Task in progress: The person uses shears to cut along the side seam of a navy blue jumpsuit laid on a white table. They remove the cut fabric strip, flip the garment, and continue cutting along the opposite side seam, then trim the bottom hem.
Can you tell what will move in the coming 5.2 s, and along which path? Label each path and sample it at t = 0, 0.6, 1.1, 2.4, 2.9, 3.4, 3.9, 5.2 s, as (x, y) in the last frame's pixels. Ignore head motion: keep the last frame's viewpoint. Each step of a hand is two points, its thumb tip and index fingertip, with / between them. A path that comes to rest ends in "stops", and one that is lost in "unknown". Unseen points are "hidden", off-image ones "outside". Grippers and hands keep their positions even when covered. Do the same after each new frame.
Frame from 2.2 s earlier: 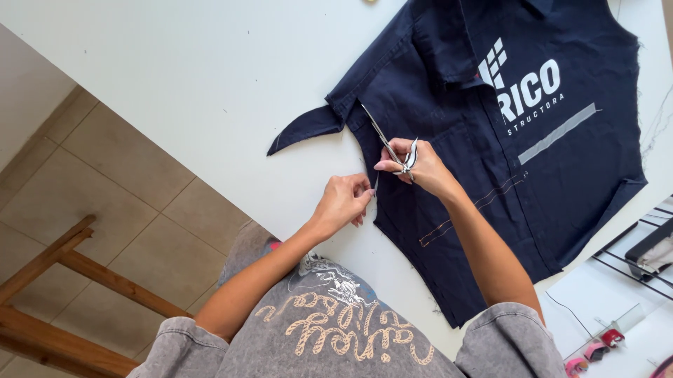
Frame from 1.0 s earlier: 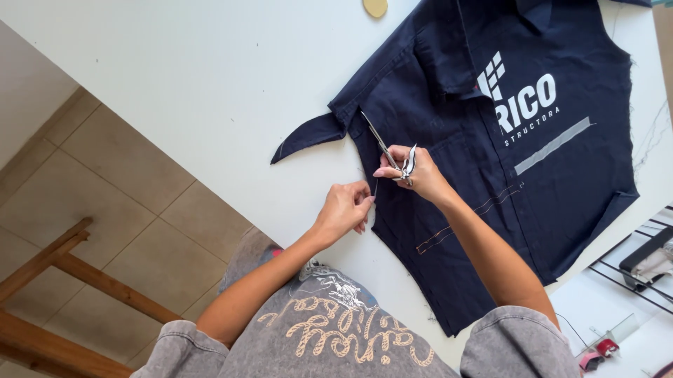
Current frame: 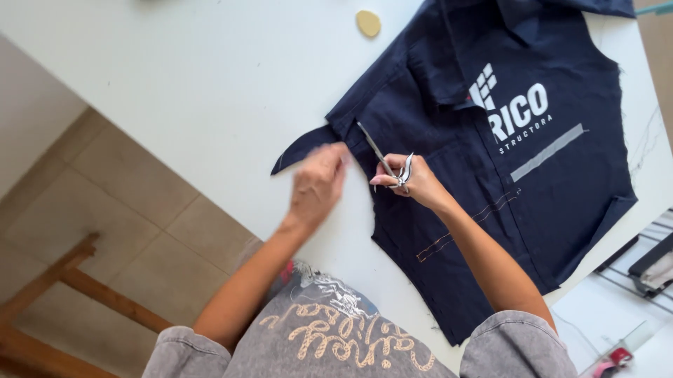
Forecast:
metal shears: (388, 167) (388, 168) (389, 169) (387, 167) (389, 166) (386, 164) (385, 167) (382, 150)
navy blue jumpsuit with logo: (487, 160) (496, 159) (497, 158) (497, 155) (488, 151) (487, 150) (484, 149) (481, 142)
curved navy fabric strip: (313, 141) (342, 143) (358, 154) (330, 103) (329, 105) (327, 104) (323, 103) (318, 103)
left hand: (342, 160)/(347, 154) (340, 148)/(337, 145) (342, 160)/(341, 149) (341, 128)/(356, 119) (347, 148)/(361, 137) (356, 140)/(361, 137) (354, 137)/(356, 134) (346, 136)/(347, 135)
right hand: (372, 182)/(379, 180) (373, 182)/(378, 179) (375, 182)/(381, 181) (372, 182)/(377, 179) (370, 179)/(373, 180) (367, 177)/(371, 178) (367, 180)/(374, 182) (364, 167)/(374, 167)

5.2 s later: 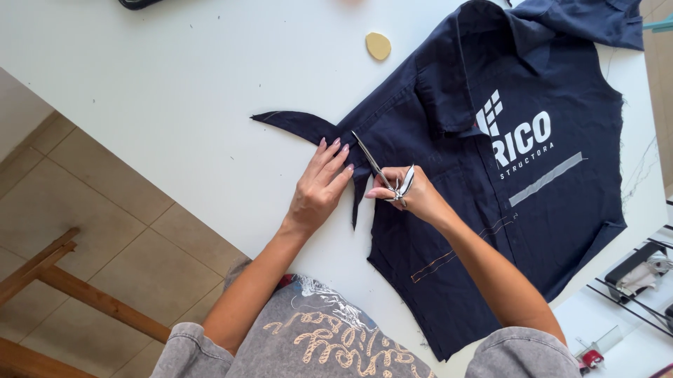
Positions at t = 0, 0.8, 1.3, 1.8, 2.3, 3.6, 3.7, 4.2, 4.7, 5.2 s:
metal shears: (386, 180) (381, 172) (411, 191) (390, 179) (379, 172) stops
navy blue jumpsuit with logo: (487, 178) (501, 181) (505, 178) (499, 175) (495, 173) (493, 172) (492, 174) (490, 176) (482, 170) (476, 167)
left hand: (351, 168)/(352, 167) (355, 173)/(357, 170) (348, 163)/(352, 146) (351, 151)/(345, 145) (347, 148)/(346, 147) (347, 147)/(345, 147) stops
right hand: (367, 195)/(377, 196) (363, 190)/(376, 189) (392, 209)/(405, 214) (370, 196)/(382, 202) (362, 189)/(372, 190) stops

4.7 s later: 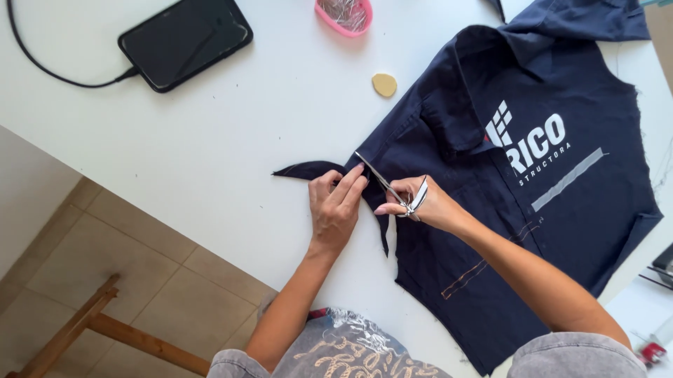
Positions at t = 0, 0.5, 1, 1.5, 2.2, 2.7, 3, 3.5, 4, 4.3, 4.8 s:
metal shears: (395, 195) (398, 195) (399, 197) (398, 196) (396, 194) (423, 224) (415, 216) (398, 197) (396, 193) (397, 192) (394, 188)
navy blue jumpsuit with logo: (505, 187) (498, 185) (496, 184) (495, 184) (497, 184) (524, 193) (525, 192) (517, 186) stops
left hand: (366, 181)/(364, 179) (362, 178)/(360, 176) (360, 177)/(359, 176) (360, 178)/(358, 176) (360, 177)/(358, 177) (386, 209)/(380, 197) (386, 209)/(370, 195) stops
right hand: (379, 211)/(395, 211) (383, 215)/(398, 214) (383, 216)/(399, 217) (381, 216)/(397, 216) (380, 214)/(396, 213) (408, 242)/(421, 244) (401, 234)/(414, 236) (383, 218)/(396, 216) (380, 212)/(395, 212) stops

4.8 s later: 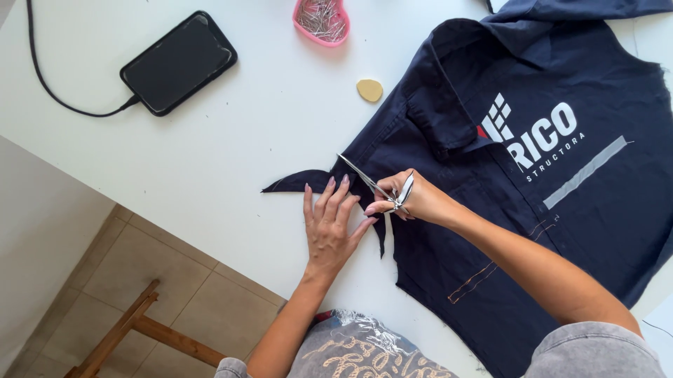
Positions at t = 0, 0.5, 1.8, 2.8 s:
metal shears: (381, 191) (377, 187) outside outside
navy blue jumpsuit with logo: (509, 186) (513, 188) (514, 259) (524, 298)
curved navy fabric strip: (329, 183) (331, 183) (310, 187) (310, 187)
left hand: (376, 216)/(358, 198) (377, 218)/(359, 200) (486, 270)/(477, 224) outside
right hand: (366, 212)/(382, 212) (361, 209)/(377, 207) outside outside

